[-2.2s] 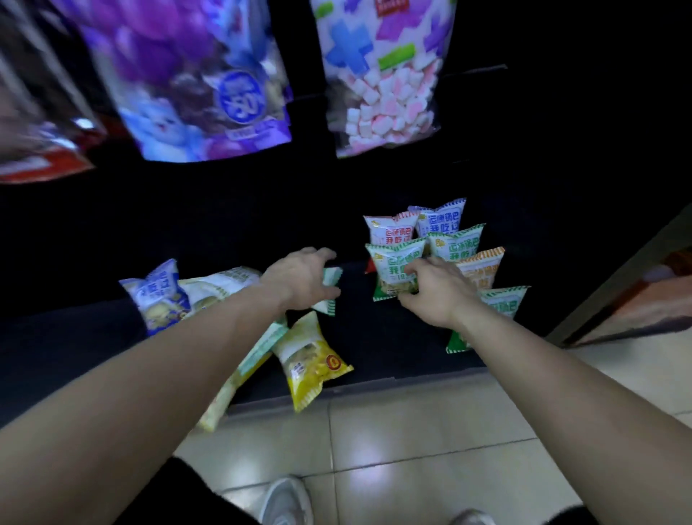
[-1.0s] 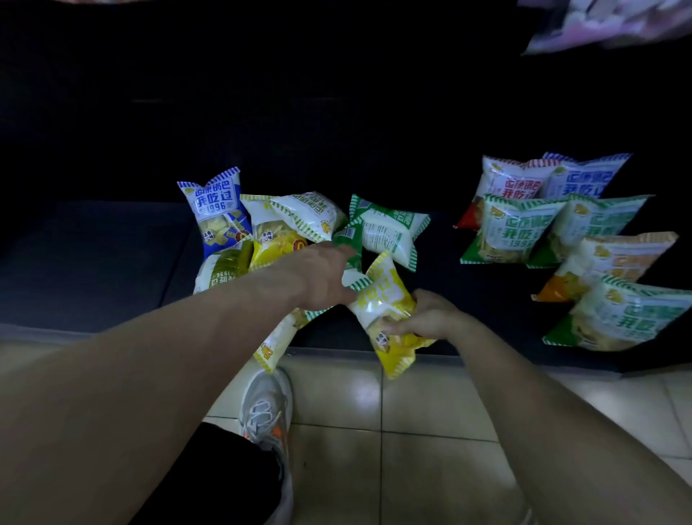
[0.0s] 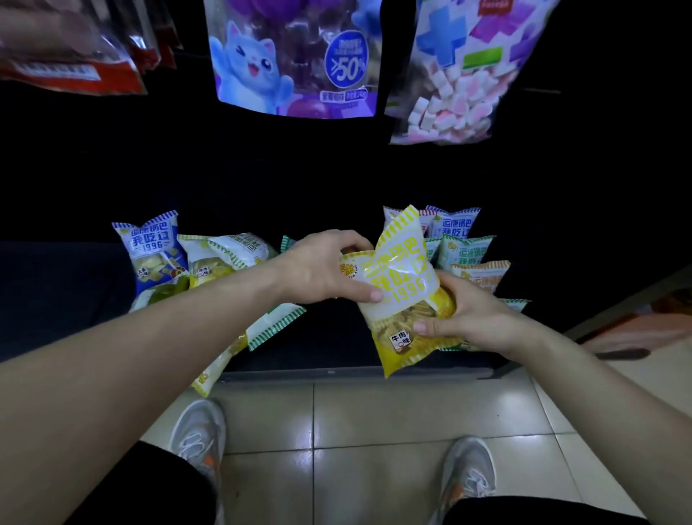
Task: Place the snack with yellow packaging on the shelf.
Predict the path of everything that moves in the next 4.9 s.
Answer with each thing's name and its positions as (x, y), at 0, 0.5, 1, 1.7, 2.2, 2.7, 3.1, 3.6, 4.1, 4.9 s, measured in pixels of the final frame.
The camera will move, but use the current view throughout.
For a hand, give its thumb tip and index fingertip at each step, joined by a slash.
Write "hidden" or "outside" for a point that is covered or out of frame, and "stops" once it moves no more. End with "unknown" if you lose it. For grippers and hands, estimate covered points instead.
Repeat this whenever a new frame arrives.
yellow and white snack bag: (400, 292) (391, 287) (417, 291) (425, 292) (400, 291) stops
green and white snack bag: (272, 322) (272, 322) (272, 322) (272, 322) (272, 322) (272, 322) (267, 300) (323, 288) (356, 337) (347, 308)
left hand: (382, 294)/(376, 250) (388, 298)/(382, 250) (413, 296)/(415, 260) (415, 294)/(414, 252) (277, 316)/(274, 271) (229, 304)/(227, 270) (221, 306)/(219, 274) (274, 289)/(265, 233) (341, 340)/(341, 285) (336, 319)/(323, 270)
right hand: (410, 329)/(405, 280) (455, 287)/(464, 259) (493, 316)/(493, 291) (474, 312)/(476, 286) (395, 310)/(396, 277) (271, 304)/(295, 293) (270, 308)/(296, 305) (343, 309)/(350, 256) (371, 354)/(362, 287) (396, 273)/(396, 280)

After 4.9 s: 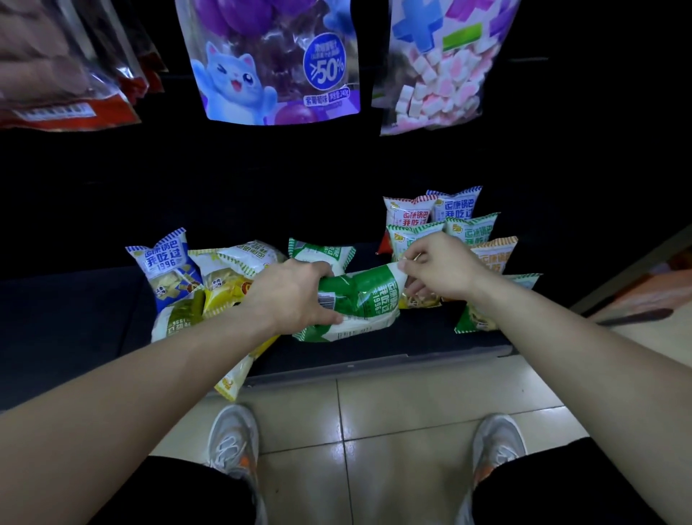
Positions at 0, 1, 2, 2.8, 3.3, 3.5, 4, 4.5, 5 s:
green and white snack bag: (355, 303) (371, 327) (390, 316) (404, 311) (433, 308) (437, 310) (440, 311) (431, 306) (431, 306)
left hand: (347, 314)/(329, 269) (358, 303)/(368, 247) (372, 285)/(373, 274) (400, 302)/(394, 264) (432, 304)/(427, 277) (433, 299)/(427, 275) (430, 297)/(417, 260) (292, 300)/(281, 266) (264, 297)/(255, 267)
right hand: (400, 263)/(401, 269) (379, 277)/(373, 279) (403, 277)/(402, 256) (448, 280)/(451, 257) (531, 305)/(531, 289) (528, 306)/(528, 289) (503, 296)/(503, 279) (386, 288)/(388, 263) (331, 287)/(343, 266)

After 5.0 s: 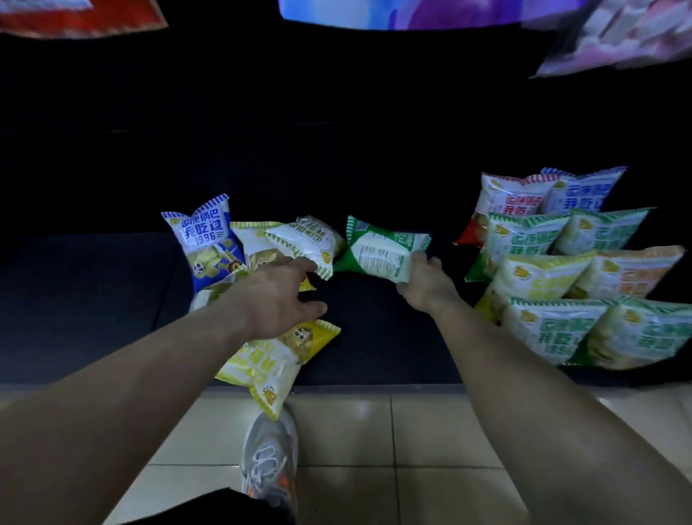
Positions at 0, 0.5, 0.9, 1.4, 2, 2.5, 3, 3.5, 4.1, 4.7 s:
green and white snack bag: (382, 251) (390, 254) (397, 290) (375, 294) (329, 291) (394, 302) (445, 288) (439, 226) (436, 215) (430, 214)
left hand: (326, 303)/(314, 259) (345, 299)/(334, 259) (345, 297)/(335, 262) (349, 300)/(337, 263) (295, 294)/(282, 256) (381, 309)/(380, 250) (444, 302)/(435, 246) (445, 227)/(425, 190) (427, 210)/(417, 176) (366, 264)/(354, 218)
right hand: (400, 286)/(416, 259) (427, 252)/(430, 246) (433, 253)/(442, 263) (385, 296)/(400, 267) (337, 318)/(345, 255) (397, 342)/(397, 262) (512, 280)/(520, 223) (560, 229)/(566, 210) (526, 235)/(527, 223) (485, 247)/(491, 216)

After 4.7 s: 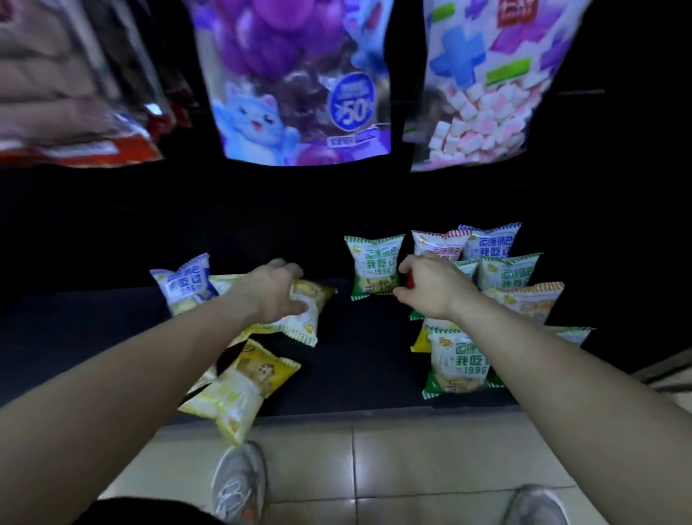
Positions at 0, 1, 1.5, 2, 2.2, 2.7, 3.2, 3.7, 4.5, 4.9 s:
olive and white snack bag: (303, 311) (295, 314) (314, 324) (311, 304) (315, 305) (314, 304) (324, 322) (331, 341) (366, 305) (382, 298)
left hand: (307, 304)/(300, 269) (226, 333)/(219, 301) (251, 336)/(246, 304) (258, 335)/(254, 306) (262, 333)/(256, 304) (265, 331)/(261, 302) (268, 328)/(264, 298) (306, 356)/(303, 293) (364, 313)/(350, 269) (381, 302)/(367, 266)
right hand: (394, 287)/(401, 264) (307, 328)/(313, 305) (323, 321)/(354, 321) (316, 324)/(344, 283) (328, 330)/(352, 288) (328, 323)/(343, 304) (344, 311)/(342, 290) (355, 338)/(342, 320) (440, 294)/(442, 273) (473, 306)/(476, 291)

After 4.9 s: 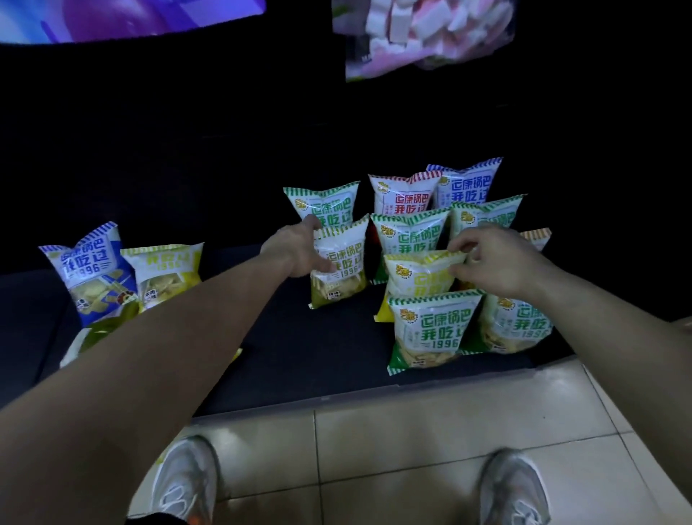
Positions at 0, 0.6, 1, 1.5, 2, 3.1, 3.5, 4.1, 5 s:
olive and white snack bag: (338, 262) (340, 256) (342, 256) (341, 257) (338, 245) stops
yellow and white snack bag: (184, 390) (184, 390) (184, 390) (184, 390) (184, 390) (178, 384) (226, 367) (242, 371) (282, 324)
left hand: (335, 268)/(317, 223) (335, 259)/(305, 202) (344, 262)/(313, 203) (346, 264)/(316, 202) (307, 267)/(288, 211) (53, 424)/(60, 368) (76, 423)/(84, 367) (93, 424)/(103, 373) (220, 352)/(205, 271)
right hand: (444, 266)/(449, 246) (432, 264)/(435, 245) (418, 266)/(421, 245) (417, 270)/(419, 248) (394, 256)/(392, 230) (147, 396)/(202, 333) (200, 380)/(260, 325) (211, 392)/(244, 345) (270, 344)/(294, 293)

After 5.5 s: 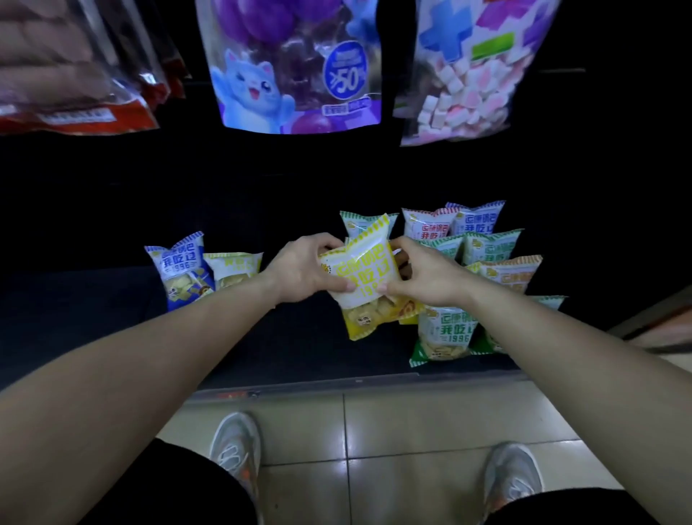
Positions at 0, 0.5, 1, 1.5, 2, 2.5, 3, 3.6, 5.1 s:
yellow and white snack bag: (367, 277) (381, 291) (383, 300) (384, 301) (385, 302) (378, 300) stops
yellow and white snack bag: (235, 270) (235, 270) (235, 270) (235, 270) (235, 270) (235, 270) (235, 270) (240, 289) (387, 332)
left hand: (355, 288)/(344, 250) (381, 295)/(369, 258) (378, 304)/(371, 268) (381, 304)/(371, 270) (379, 303)/(370, 268) (281, 302)/(265, 264) (186, 310)/(166, 280) (193, 322)/(180, 288) (380, 344)/(380, 301)
right hand: (376, 285)/(387, 244) (461, 296)/(469, 265) (464, 294)/(468, 262) (463, 293)/(465, 263) (462, 293)/(466, 262) (348, 306)/(349, 274) (240, 294)/(265, 287) (232, 310)/(270, 283) (456, 301)/(460, 270)

